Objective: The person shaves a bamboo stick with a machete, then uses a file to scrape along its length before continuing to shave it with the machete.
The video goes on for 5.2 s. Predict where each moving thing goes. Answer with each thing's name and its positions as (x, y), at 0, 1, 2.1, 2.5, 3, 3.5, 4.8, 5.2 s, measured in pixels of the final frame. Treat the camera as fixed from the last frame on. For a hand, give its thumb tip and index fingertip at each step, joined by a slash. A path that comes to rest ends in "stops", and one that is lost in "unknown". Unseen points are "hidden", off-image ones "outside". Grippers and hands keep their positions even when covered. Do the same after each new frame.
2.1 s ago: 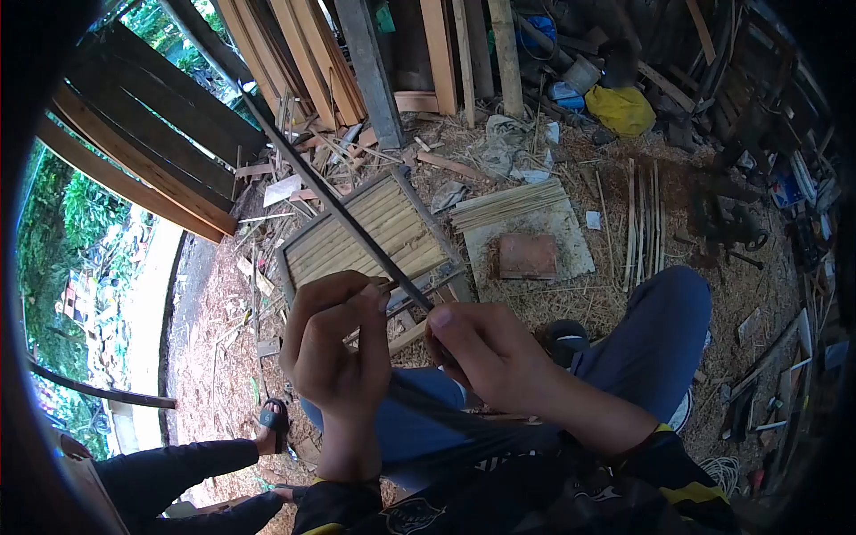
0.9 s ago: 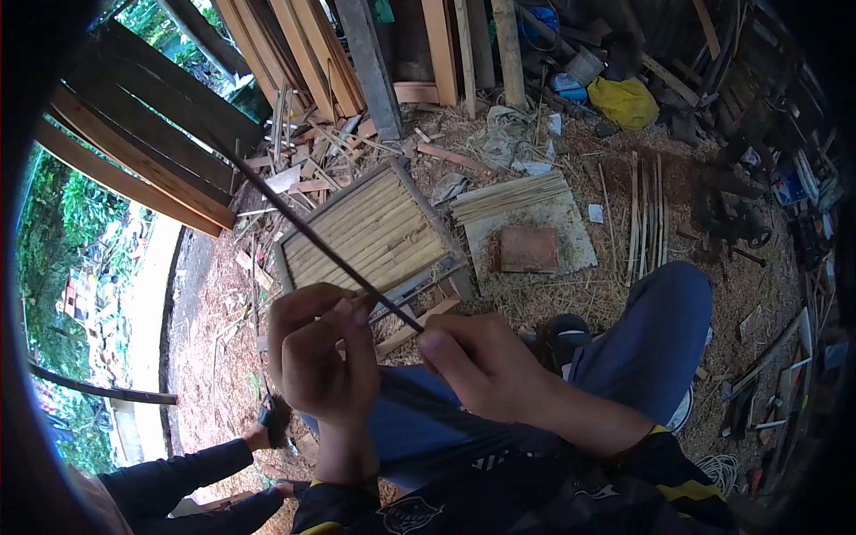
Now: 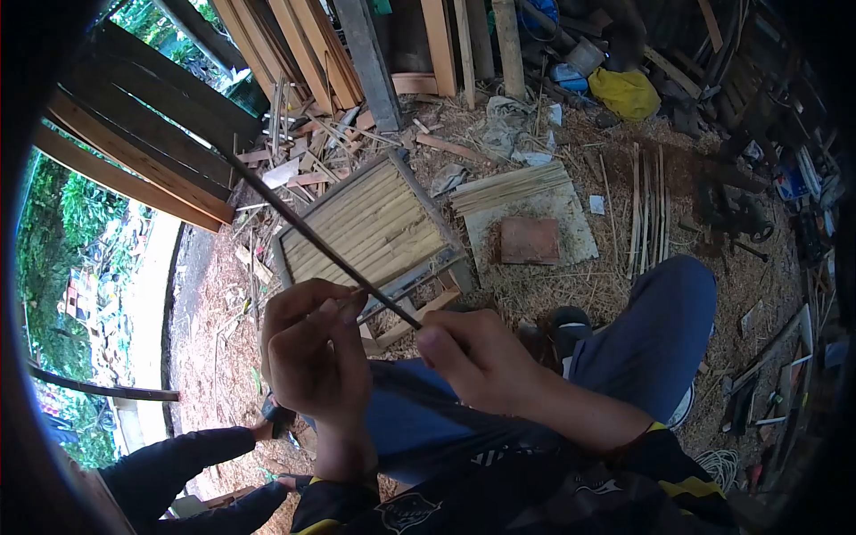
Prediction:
long steel machete: (325, 249) (375, 258) (414, 236) (401, 230) (408, 252) (448, 240) (427, 232) (414, 245)
thin bamboo stick: (352, 297) (353, 284) (371, 261) (380, 263) (383, 258) (381, 257) (372, 263) (384, 265)
left hand: (342, 303)/(326, 308) (328, 299)/(308, 302) (294, 280)/(301, 257) (299, 288)/(302, 263) (305, 281)/(302, 258) (295, 277)/(296, 254) (294, 283)/(300, 258) (303, 286)/(308, 265)
right hand: (424, 322)/(440, 353) (429, 304)/(443, 340) (450, 277)/(460, 316) (447, 285)/(462, 319) (451, 289)/(463, 321) (471, 273)/(479, 312) (458, 271)/(469, 308) (450, 283)/(465, 317)

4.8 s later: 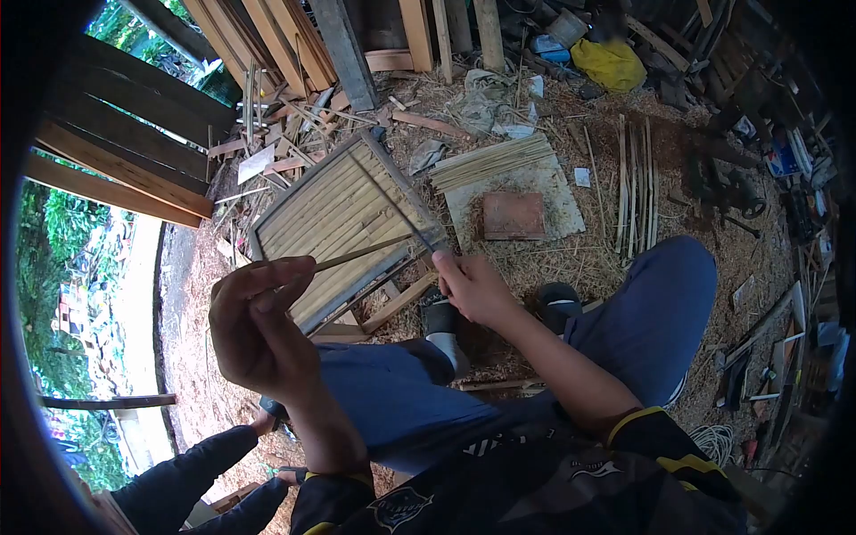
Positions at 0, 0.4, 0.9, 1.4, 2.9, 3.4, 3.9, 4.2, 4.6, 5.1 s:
long steel machete: (401, 215) (386, 231) (416, 219) (397, 221) (419, 236) (398, 228) (431, 232) (438, 234) (418, 231) (434, 236)
thin bamboo stick: (333, 262) (346, 263) (355, 252) (351, 258) (375, 269) (364, 260) (366, 267) (362, 267) (360, 277) (367, 280)
left hand: (252, 291)/(254, 264) (261, 295)/(264, 270) (250, 295)/(256, 262) (255, 303)/(289, 279) (295, 320)/(324, 316) (285, 310)/(308, 307) (270, 309)/(303, 317) (254, 308)/(300, 319) (227, 344)/(290, 347) (228, 353)/(301, 334)
right hand: (435, 256)/(451, 294) (427, 271)/(445, 306) (450, 253)/(464, 297) (439, 264)/(454, 303) (448, 265)/(466, 306) (450, 265)/(464, 302) (462, 260)/(484, 295) (464, 257)/(485, 297) (453, 260)/(472, 292) (460, 259)/(479, 287)

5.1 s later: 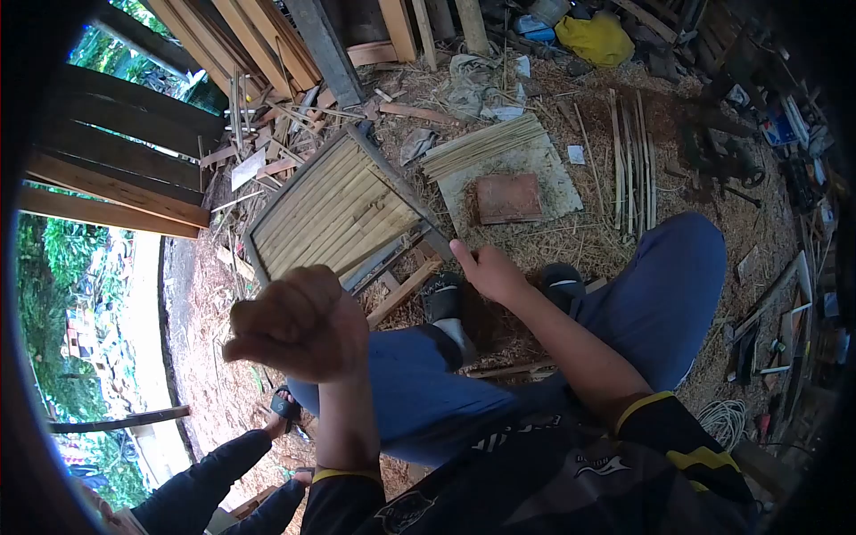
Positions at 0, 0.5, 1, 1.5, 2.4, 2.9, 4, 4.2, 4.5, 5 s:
long steel machete: (425, 225) (427, 222) (428, 228) (406, 219) (427, 227) (348, 235) (387, 229) (413, 224) (423, 227) (426, 226)
thin bamboo stick: (345, 274) (346, 266) (343, 272) (355, 273) (335, 265) (324, 263) (331, 264) (330, 264) (328, 264) (317, 255)
left hand: (214, 359)/(283, 335) (215, 354)/(284, 330) (206, 356)/(281, 338) (212, 356)/(296, 347) (199, 345)/(283, 332) (194, 335)/(257, 324) (195, 333)/(266, 329) (190, 335)/(265, 325) (185, 333)/(261, 323) (177, 309)/(249, 300)
right hand: (454, 246)/(476, 272) (457, 239)/(484, 277) (453, 247)/(471, 275) (441, 252)/(459, 282) (459, 245)/(480, 277) (411, 272)/(440, 291) (438, 258)/(464, 285) (446, 250)/(474, 277) (454, 244)/(484, 272) (461, 240)/(488, 270)

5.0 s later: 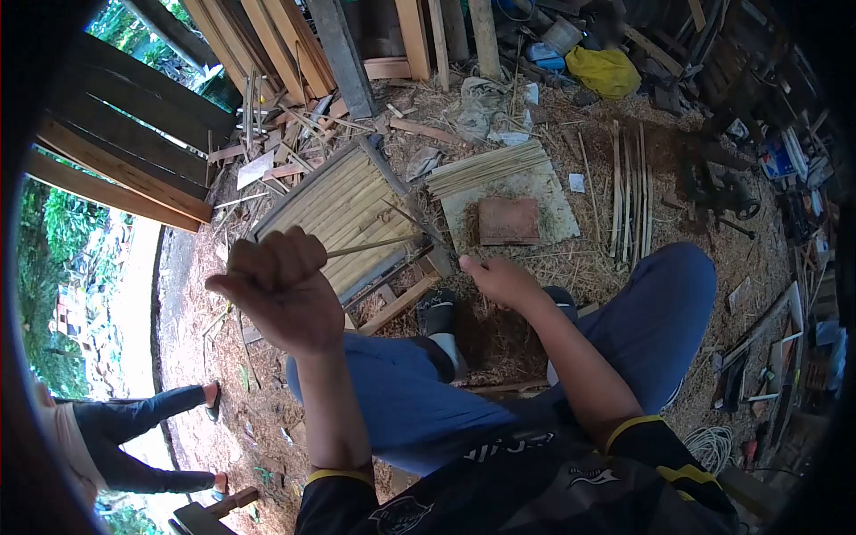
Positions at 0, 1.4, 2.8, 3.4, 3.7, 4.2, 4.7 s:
long steel machete: (431, 241) (407, 240) (423, 231) (431, 233) (404, 228) (410, 228) (413, 231)
thin bamboo stick: (338, 253) (353, 251) (349, 259) (350, 260) (340, 249) (329, 239) (328, 230)
left hand: (198, 288)/(268, 288) (211, 301)/(286, 299) (218, 284)/(299, 296) (224, 276)/(306, 290) (222, 265)/(295, 269) (217, 245)/(285, 237) (218, 232)/(277, 237)
right hand: (463, 256)/(486, 287) (448, 266)/(468, 296) (457, 257)/(481, 284) (461, 260)/(483, 290) (446, 265)/(464, 294) stops

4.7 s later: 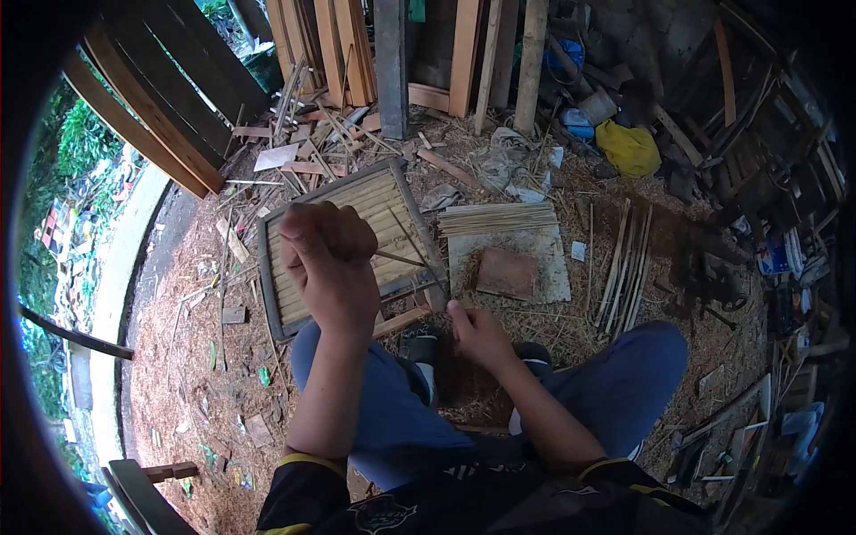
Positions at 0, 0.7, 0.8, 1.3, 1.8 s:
thin bamboo stick: (381, 254) (384, 252) (378, 253) (356, 247) (369, 250)
left hand: (277, 224)/(327, 245) (284, 235)/(344, 234) (298, 227)/(348, 230) (280, 197)/(325, 204) (301, 189)/(337, 209)

